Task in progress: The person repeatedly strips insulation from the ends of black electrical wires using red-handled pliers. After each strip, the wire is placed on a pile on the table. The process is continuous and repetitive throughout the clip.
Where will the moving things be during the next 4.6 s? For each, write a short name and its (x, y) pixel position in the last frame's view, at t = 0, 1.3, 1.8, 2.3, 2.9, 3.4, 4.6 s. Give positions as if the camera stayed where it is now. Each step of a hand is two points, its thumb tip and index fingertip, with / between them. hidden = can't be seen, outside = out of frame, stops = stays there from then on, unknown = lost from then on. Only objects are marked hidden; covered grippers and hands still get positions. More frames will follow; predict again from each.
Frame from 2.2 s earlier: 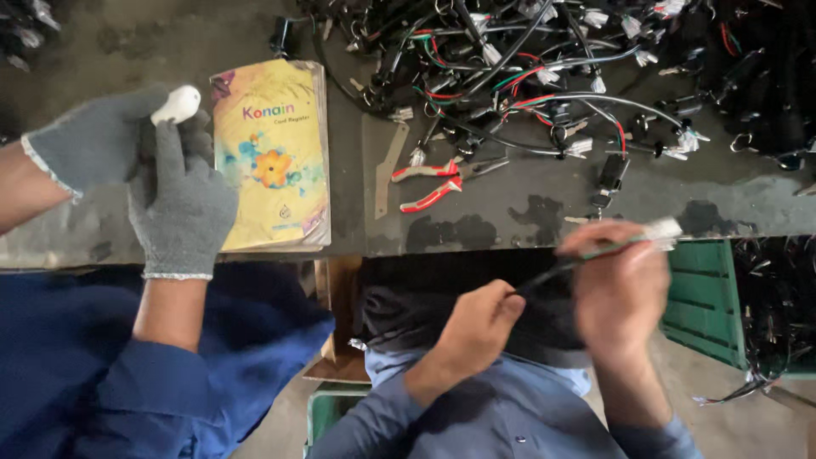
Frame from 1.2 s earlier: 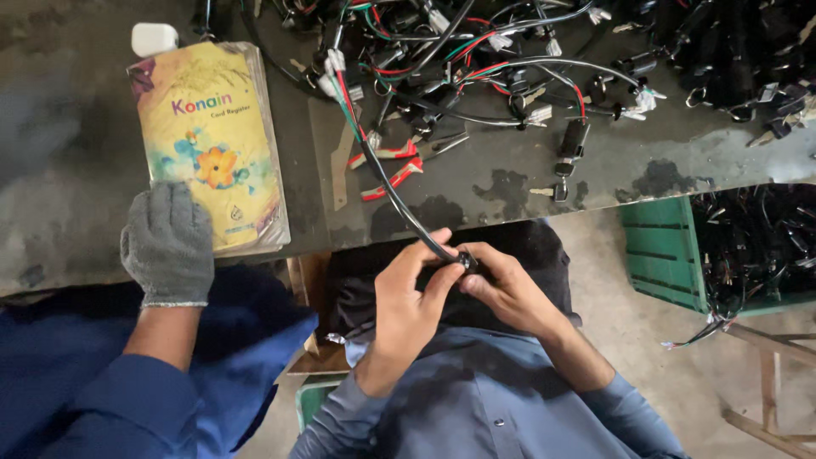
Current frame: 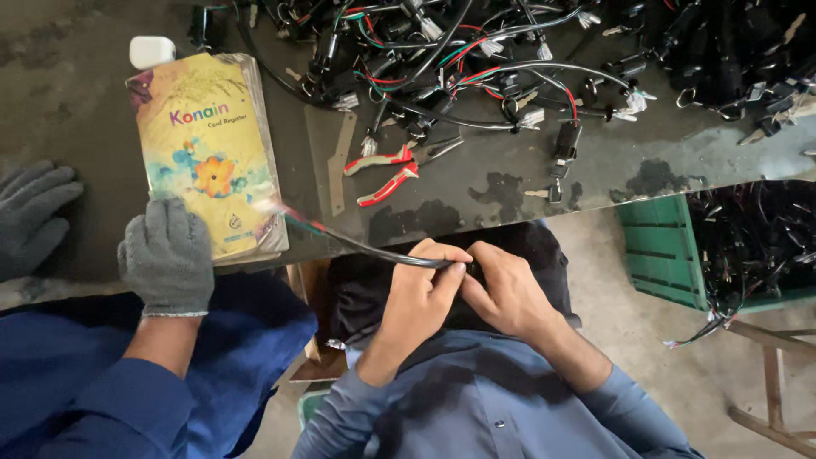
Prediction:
red-handled pliers: (405, 163) (452, 271) (444, 277) (444, 278) (457, 272) (433, 260) (419, 192)
black ignition switch with cable: (440, 264) (459, 244) (456, 240) (454, 239) (463, 273) (704, 145) hidden
left hand: (459, 263)/(465, 253) (460, 290)/(452, 273) (444, 292)/(434, 280) (455, 291)/(442, 274) (463, 274)/(460, 253) (436, 274)/(421, 258) (437, 196)/(412, 181)
right hand: (462, 276)/(472, 264) (479, 279)/(469, 242) (468, 271)/(463, 246) (474, 262)/(481, 230) (482, 300)/(482, 279) (641, 167)/(671, 152) (532, 170)/(575, 122)

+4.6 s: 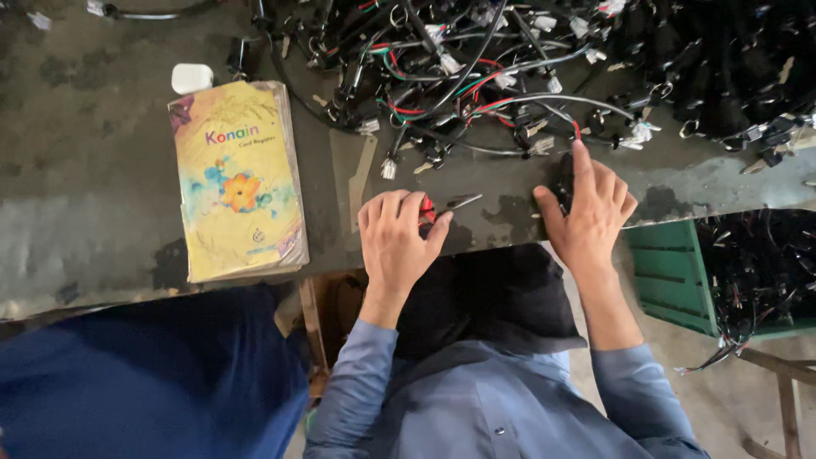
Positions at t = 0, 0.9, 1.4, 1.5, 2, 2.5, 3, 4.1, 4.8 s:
black ignition switch with cable: (567, 166) (464, 247) (505, 279) (498, 278) (478, 257) (444, 279) (463, 265) (440, 266) (446, 261)
left hand: (446, 215)/(423, 200) (478, 254)/(494, 261) (493, 298)/(494, 294) (489, 293)/(494, 277) (467, 275)/(467, 293) (380, 243)/(410, 264) (413, 249)/(433, 256) (451, 270)/(436, 238) (459, 284)/(449, 252)
right hand: (537, 192)/(577, 147) (464, 341)/(460, 308) (552, 254)/(536, 215) (519, 268)/(516, 217) (549, 248)/(518, 222) (456, 306)/(457, 287) (462, 283)/(465, 259) (460, 289)/(463, 263) (464, 283)/(468, 266)

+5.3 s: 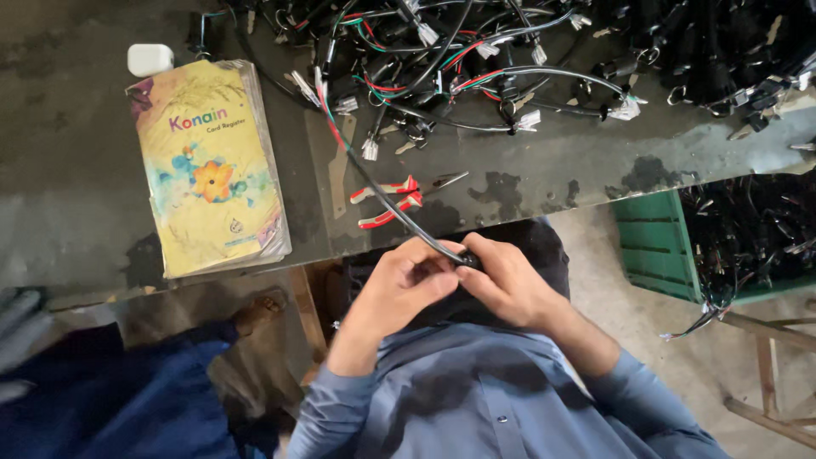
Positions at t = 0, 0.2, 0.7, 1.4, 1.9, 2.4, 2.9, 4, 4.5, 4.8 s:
red-handled pliers: (409, 194) (409, 194) (409, 194) (464, 264) (447, 270) (454, 266) (456, 269) (409, 170) stops
black ignition switch with cable: (444, 251) (442, 261) (484, 237) (469, 242) (463, 235) (464, 239) (470, 263) hidden hidden hidden
black ignition switch with cable: hidden hidden hidden hidden hidden hidden hidden (446, 11) (512, 256) (503, 261)
left hand: (450, 276)/(456, 254) (450, 284)/(459, 262) (450, 236)/(424, 193) (475, 279)/(466, 267) (450, 280)/(438, 272) (464, 278)/(448, 266) (464, 278)/(459, 257) (435, 24)/outside (492, 262)/(498, 260) (494, 272)/(490, 260)
right hand: (459, 276)/(464, 261) (466, 283)/(463, 280) (484, 265)/(479, 243) (485, 275)/(473, 242) (469, 263)/(466, 237) (475, 262)/(479, 236) (483, 284)/(484, 265) (481, 259)/(482, 237) (563, 214)/(532, 207) (579, 190)/(544, 213)

